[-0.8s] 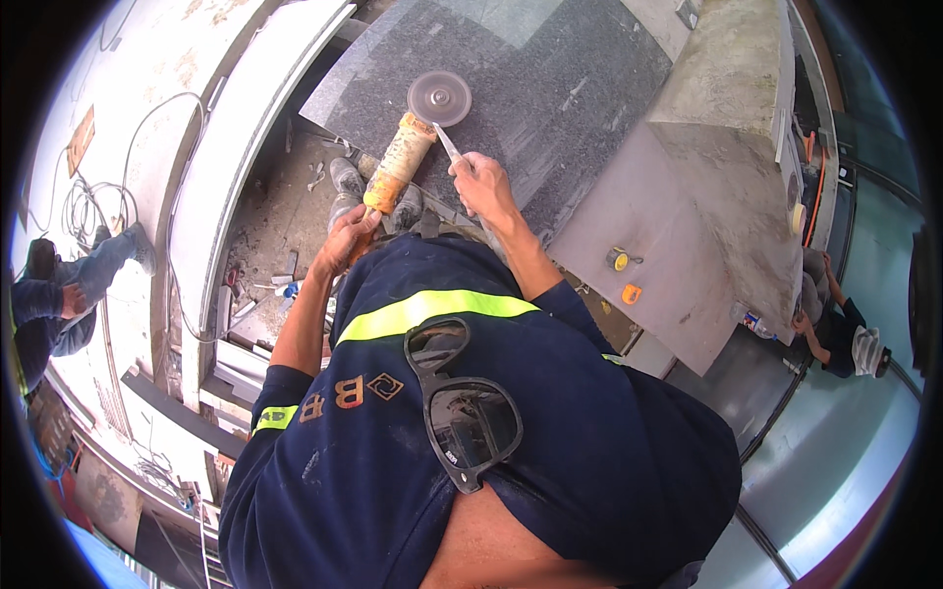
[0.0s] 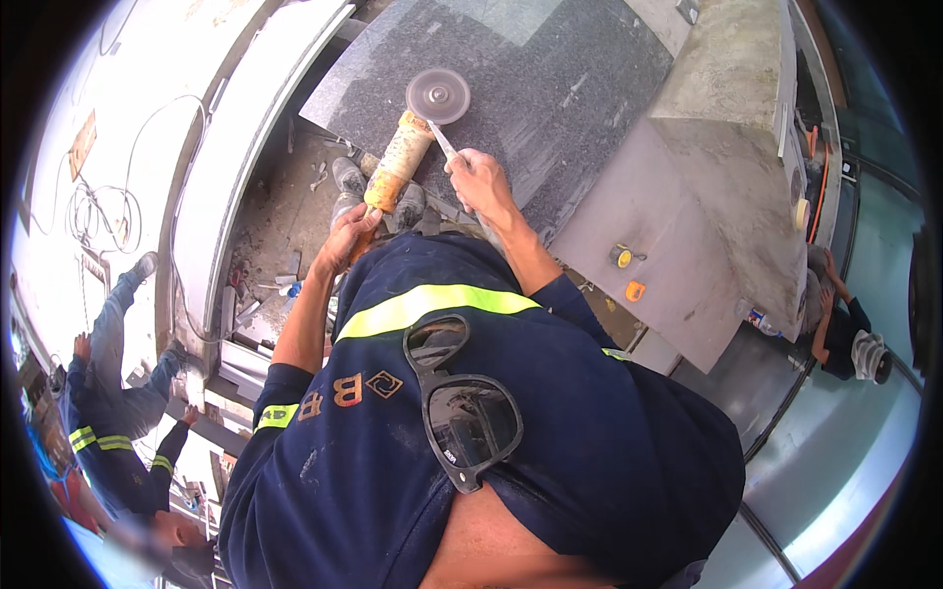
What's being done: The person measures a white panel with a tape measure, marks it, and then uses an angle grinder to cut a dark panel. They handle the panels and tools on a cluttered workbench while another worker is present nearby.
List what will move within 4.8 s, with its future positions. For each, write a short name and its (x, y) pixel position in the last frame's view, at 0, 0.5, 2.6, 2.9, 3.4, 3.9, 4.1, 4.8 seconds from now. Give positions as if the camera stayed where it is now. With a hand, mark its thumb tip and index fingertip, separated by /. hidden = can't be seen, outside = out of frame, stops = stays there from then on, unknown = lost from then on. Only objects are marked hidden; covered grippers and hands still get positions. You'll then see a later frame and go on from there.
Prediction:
orange angle grinder: (404, 153) (403, 143) (587, 210) (591, 211) (615, 228) stops
steel ruler: (461, 168) (538, 185) (665, 288) (671, 304) stops
orange tape measure: (635, 290) (635, 290) (635, 290) (632, 289) (614, 295) (499, 314) (437, 318) (395, 186)
left hand: (378, 212)/(382, 217) (389, 228)/(381, 219) (566, 272)/(542, 266) (567, 278)/(544, 261) (605, 290)/(595, 284) (507, 290)/(505, 289) (437, 288)/(436, 285) (422, 188)/(415, 190)
right hand: (452, 158)/(449, 173) (534, 138)/(517, 142) (652, 288)/(662, 283) (626, 286)/(641, 279) (604, 300)/(624, 280) (550, 291)/(541, 277) (519, 293)/(508, 282) (551, 544)/(555, 529)

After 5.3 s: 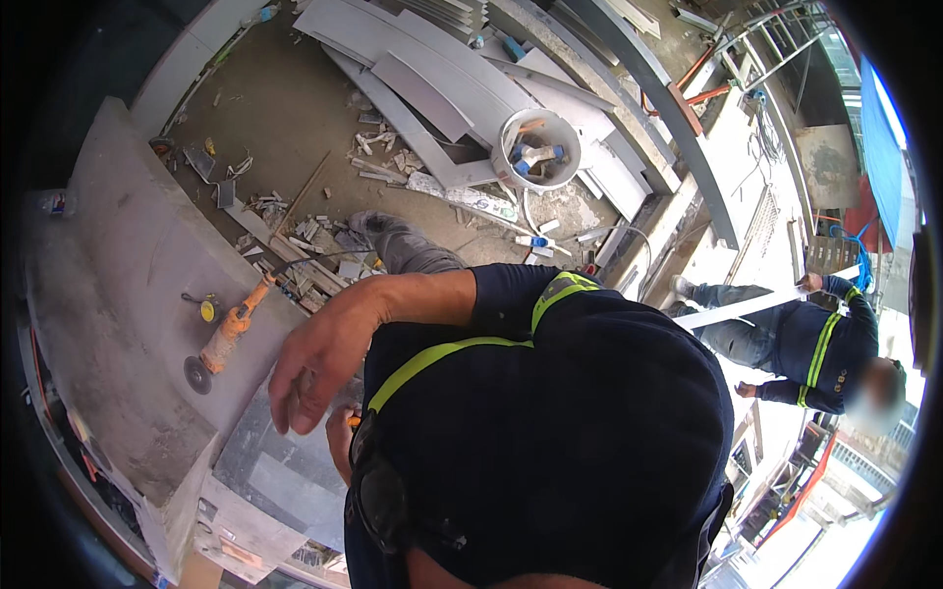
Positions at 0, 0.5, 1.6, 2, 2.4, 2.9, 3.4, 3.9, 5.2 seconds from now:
orange tape measure: (355, 423) (486, 454) (488, 394) hidden hidden hidden (425, 443) (392, 455) hidden
black sunglasses: (376, 479) (376, 479) (376, 479) (326, 476) (319, 478) (307, 502) (303, 519) outside (294, 440)
left hand: (346, 422)/(351, 422) (455, 461)/(463, 462) (469, 425)/(471, 422) (472, 438)/(484, 439) (445, 452)/(452, 455) (424, 460)/(428, 464) (409, 457)/(412, 462) (374, 474)/(373, 481) (324, 484)/(323, 477)
right hand: (308, 428)/(288, 427) (343, 350)/(352, 339) (288, 475)/(296, 481) outside (281, 562)/(305, 580) (265, 581)/outside outside unknown

